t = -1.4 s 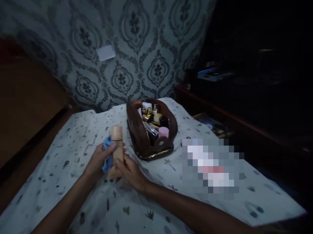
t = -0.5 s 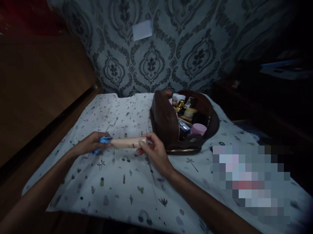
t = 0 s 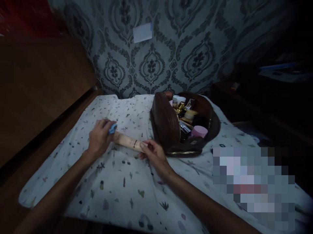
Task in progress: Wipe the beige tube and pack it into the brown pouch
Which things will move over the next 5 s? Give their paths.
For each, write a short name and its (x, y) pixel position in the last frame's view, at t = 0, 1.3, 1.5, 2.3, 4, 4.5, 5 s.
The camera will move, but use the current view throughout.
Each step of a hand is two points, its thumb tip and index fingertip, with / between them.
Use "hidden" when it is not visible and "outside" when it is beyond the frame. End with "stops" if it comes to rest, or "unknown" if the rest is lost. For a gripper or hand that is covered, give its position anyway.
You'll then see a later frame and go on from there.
beige tube: (128, 142) (133, 143) (134, 141) (153, 134) (195, 109) (189, 109) (189, 111)
blue cloth: (112, 129) (116, 145) (115, 142) (136, 138) (170, 101) (170, 100) (163, 96)
left hand: (117, 130)/(118, 126) (109, 138)/(120, 136) (107, 135)/(119, 133) (152, 135)/(147, 139) (168, 105)/(180, 91) (170, 102)/(181, 92) (168, 97)/(169, 93)
right hand: (139, 143)/(140, 145) (140, 145)/(146, 146) (140, 142)/(145, 144) (157, 128)/(161, 133) (201, 123)/(193, 116) (194, 129)/(186, 130) (191, 125)/(186, 115)

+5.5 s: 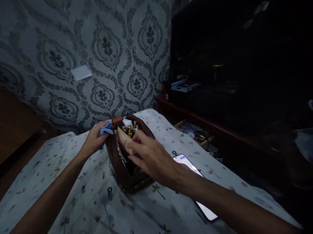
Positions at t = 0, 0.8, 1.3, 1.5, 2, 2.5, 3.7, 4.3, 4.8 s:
blue cloth: (106, 131) (105, 131) (102, 143) (101, 155) (123, 158) (137, 159) (103, 147) (104, 135) (103, 132)
left hand: (111, 131)/(114, 126) (111, 131)/(113, 128) (106, 143)/(109, 132) (104, 154)/(109, 140) (121, 157)/(133, 151) (134, 157)/(141, 144) (106, 139)/(105, 130) (107, 131)/(108, 125) (108, 119)/(107, 124)
right hand: (131, 155)/(126, 151) (134, 152)/(122, 134) (144, 145)/(139, 141) (144, 153)/(141, 146) (141, 154)/(140, 155) (144, 156)/(144, 157) (137, 135)/(143, 118) (126, 135)/(129, 122) (117, 124)/(119, 117)

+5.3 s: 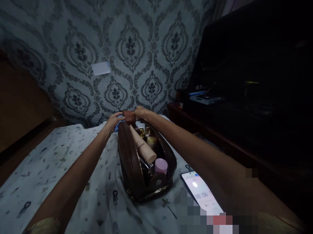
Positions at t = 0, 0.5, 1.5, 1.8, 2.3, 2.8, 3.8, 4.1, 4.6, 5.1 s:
blue cloth: (118, 125) (119, 120) hidden hidden hidden (114, 149) (92, 154) (99, 166) stops
brown pouch: (146, 159) (146, 158) (147, 159) (147, 161) (146, 161) (139, 161) stops
left hand: (128, 116)/(125, 114) (128, 115)/(126, 112) (130, 119)/(136, 114) (130, 125)/(137, 118) (130, 127)/(138, 120) (117, 136)/(117, 131) (95, 142)/(99, 143) (107, 157)/(105, 154) (89, 144)/(90, 145) unknown

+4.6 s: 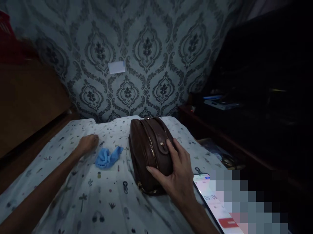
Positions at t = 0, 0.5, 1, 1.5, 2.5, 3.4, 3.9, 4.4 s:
right hand: (148, 163)/(166, 139) (147, 164)/(167, 140) (147, 164)/(167, 140) (146, 165)/(167, 141) (146, 144)/(155, 128) (146, 141)/(153, 124) (149, 153)/(154, 138) (150, 152)/(158, 135)

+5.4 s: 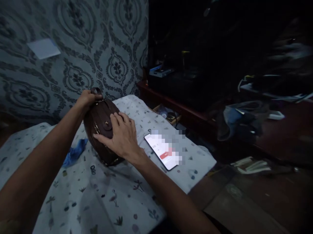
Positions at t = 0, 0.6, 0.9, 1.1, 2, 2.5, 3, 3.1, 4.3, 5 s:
brown pouch: (104, 131) (105, 132) (107, 132) (106, 132) (106, 133) (108, 133) (111, 132) (111, 132) (105, 133) (107, 132)
left hand: (103, 97)/(100, 97) (106, 98)/(101, 99) (107, 97)/(101, 99) (105, 97)/(101, 99) (90, 106)/(86, 108) (107, 98)/(101, 100) (106, 97)/(100, 100) (108, 98)/(100, 101) (92, 110)/(90, 108) (109, 102)/(101, 105)
right hand: (93, 135)/(110, 114) (98, 133)/(111, 114) (98, 133)/(111, 115) (99, 132)/(111, 116) (104, 130)/(105, 117) (101, 129)/(109, 116) (98, 129)/(105, 113) (98, 128)/(105, 112) (104, 131)/(103, 118) (108, 129)/(110, 119)

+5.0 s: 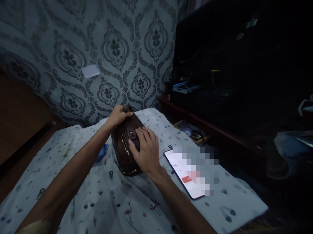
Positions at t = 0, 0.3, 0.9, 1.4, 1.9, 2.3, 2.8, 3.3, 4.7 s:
left hand: (134, 114)/(127, 116) (133, 117)/(129, 118) (118, 122)/(117, 121) (116, 117)/(116, 119) (116, 118)/(116, 121) (116, 117)/(116, 119) (116, 119)/(117, 120) (117, 119)/(114, 123) (133, 115)/(130, 118)
right hand: (131, 139)/(133, 130) (132, 139)/(133, 129) (124, 144)/(129, 131) (127, 144)/(130, 131) (127, 145)/(130, 131) (128, 144)/(130, 131) (125, 144)/(120, 132) (122, 144)/(118, 135) (122, 143)/(130, 130)

